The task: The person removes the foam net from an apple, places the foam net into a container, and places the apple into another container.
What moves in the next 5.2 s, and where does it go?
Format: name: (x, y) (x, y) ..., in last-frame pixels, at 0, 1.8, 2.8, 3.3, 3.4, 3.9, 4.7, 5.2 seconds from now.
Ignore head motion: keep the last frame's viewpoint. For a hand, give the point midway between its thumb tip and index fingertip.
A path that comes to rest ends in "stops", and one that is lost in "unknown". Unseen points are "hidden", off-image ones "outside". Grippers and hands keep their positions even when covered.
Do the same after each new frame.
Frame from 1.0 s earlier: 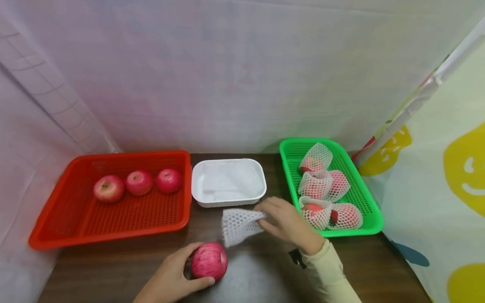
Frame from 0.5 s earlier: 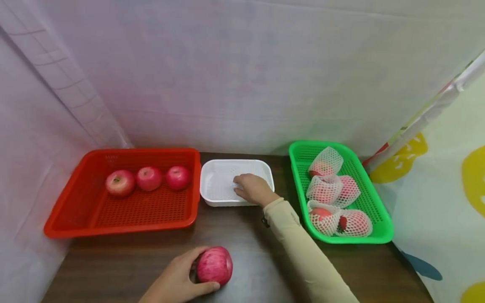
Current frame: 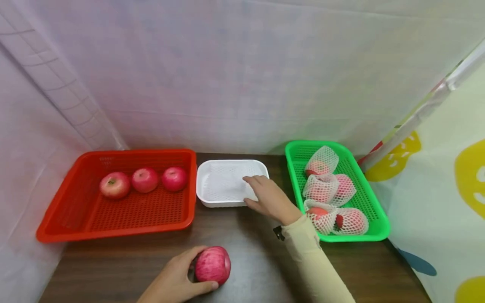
red apple: (213, 266) (111, 214) stops
red apple: (351, 222) (351, 222) (351, 222) (349, 220) (348, 219) (348, 215) (310, 221) (258, 251)
white foam net: (352, 222) (352, 222) (352, 222) (348, 219) (347, 219) (344, 216) (300, 224) (250, 256)
left hand: (212, 264) (114, 209) (197, 258) (199, 261) (198, 262) (198, 262) (203, 262) (208, 264)
right hand: (242, 190) (261, 250) (295, 228) (342, 215) (340, 217) (342, 214) (302, 220) (253, 250)

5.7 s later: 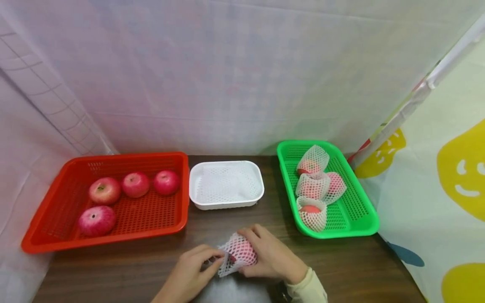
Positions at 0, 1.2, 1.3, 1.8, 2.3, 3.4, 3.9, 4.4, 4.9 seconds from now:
red apple: (242, 251) (233, 248) (232, 248) (221, 261) (210, 265) (194, 266) (195, 265) (174, 239) (135, 200)
white foam net: (236, 253) (228, 250) (228, 250) (224, 262) (227, 263) (214, 182) (220, 178) stops
left hand: (222, 258) (214, 253) (214, 253) (222, 262) (212, 261) (195, 267) (197, 265) (176, 239) (136, 203)
right hand: (238, 249) (229, 248) (228, 248) (221, 258) (238, 252) (221, 184) (234, 186) (248, 229) (253, 242)

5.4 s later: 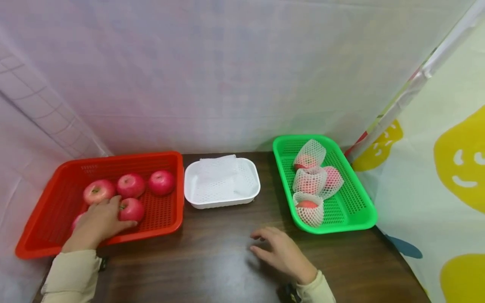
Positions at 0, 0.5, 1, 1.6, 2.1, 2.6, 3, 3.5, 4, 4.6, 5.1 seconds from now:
red apple: (305, 162) (305, 162) (305, 162) (305, 162) (303, 162) (306, 157) (301, 156) (269, 231) (252, 251) (235, 255) (222, 257)
white foam net: (310, 155) (310, 155) (310, 155) (310, 155) (305, 161) (308, 156) (305, 156) (273, 232) (257, 251) (239, 255) (232, 258)
left hand: (128, 210) (149, 227) (186, 257) (192, 255) (190, 258) (192, 257) (197, 255) (200, 261) (211, 263) (226, 257) (221, 253)

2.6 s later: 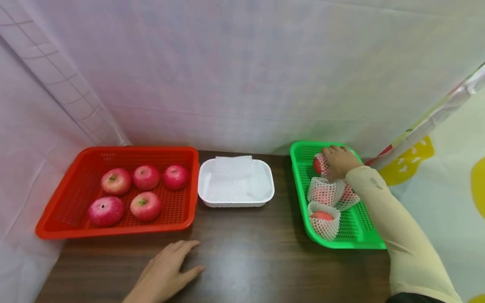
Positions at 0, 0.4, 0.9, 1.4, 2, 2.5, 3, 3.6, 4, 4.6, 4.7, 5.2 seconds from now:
red apple: (324, 164) (320, 165) (280, 240) (262, 258) (244, 260) (231, 261) (210, 252) (206, 262) (207, 263) (202, 255) (196, 248) (167, 195)
white foam net: (327, 164) (325, 165) (285, 242) (266, 259) (248, 261) (240, 263) (245, 244) (229, 180) (230, 182) (244, 187) stops
left hand: (201, 256) (206, 256) (208, 262) (219, 265) (234, 261) (229, 256) (208, 249) (204, 257) (204, 258) (200, 249) (195, 241) (167, 200)
right hand: (319, 165) (318, 166) (281, 239) (262, 258) (245, 259) (236, 260) (255, 232) (239, 182) (240, 185) (260, 214) (261, 219) (261, 233)

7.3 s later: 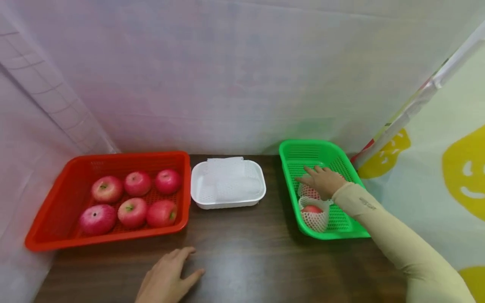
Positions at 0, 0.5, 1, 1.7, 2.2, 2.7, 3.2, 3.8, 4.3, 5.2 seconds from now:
red apple: (310, 189) (312, 185) (298, 181) (253, 250) (245, 253) (237, 261) (224, 266) (211, 264) (190, 252) (197, 259)
white foam net: (309, 189) (311, 185) (299, 182) (253, 252) (247, 255) (240, 262) (230, 268) (228, 270) (232, 257) (225, 176)
left hand: (199, 262) (200, 263) (204, 262) (208, 264) (221, 258) (226, 262) (225, 264) (215, 261) (189, 245) (198, 252)
right hand: (302, 185) (306, 185) (297, 180) (254, 248) (246, 251) (238, 258) (225, 267) (232, 265) (244, 249) (232, 185)

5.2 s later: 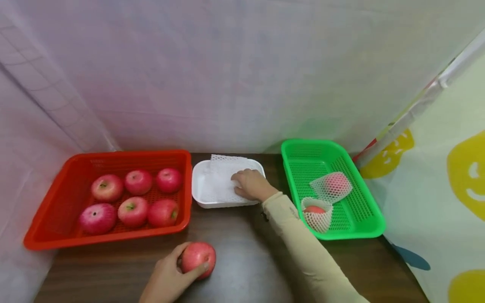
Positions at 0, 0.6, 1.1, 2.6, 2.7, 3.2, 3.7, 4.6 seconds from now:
red apple: (199, 259) (196, 251) (154, 185) (148, 197) stops
red apple: (336, 184) (336, 184) (336, 184) (336, 184) (336, 184) (335, 184) (335, 181) (268, 246)
white foam net: (332, 187) (332, 187) (332, 187) (332, 187) (332, 187) (328, 187) (326, 182) (257, 250)
left hand: (199, 251) (198, 241) (158, 185) (196, 253) (197, 254) (205, 264) (208, 266) (215, 267)
right hand: (233, 184) (251, 219) (255, 240) (286, 221) (307, 198) (333, 182) (328, 180) (266, 245)

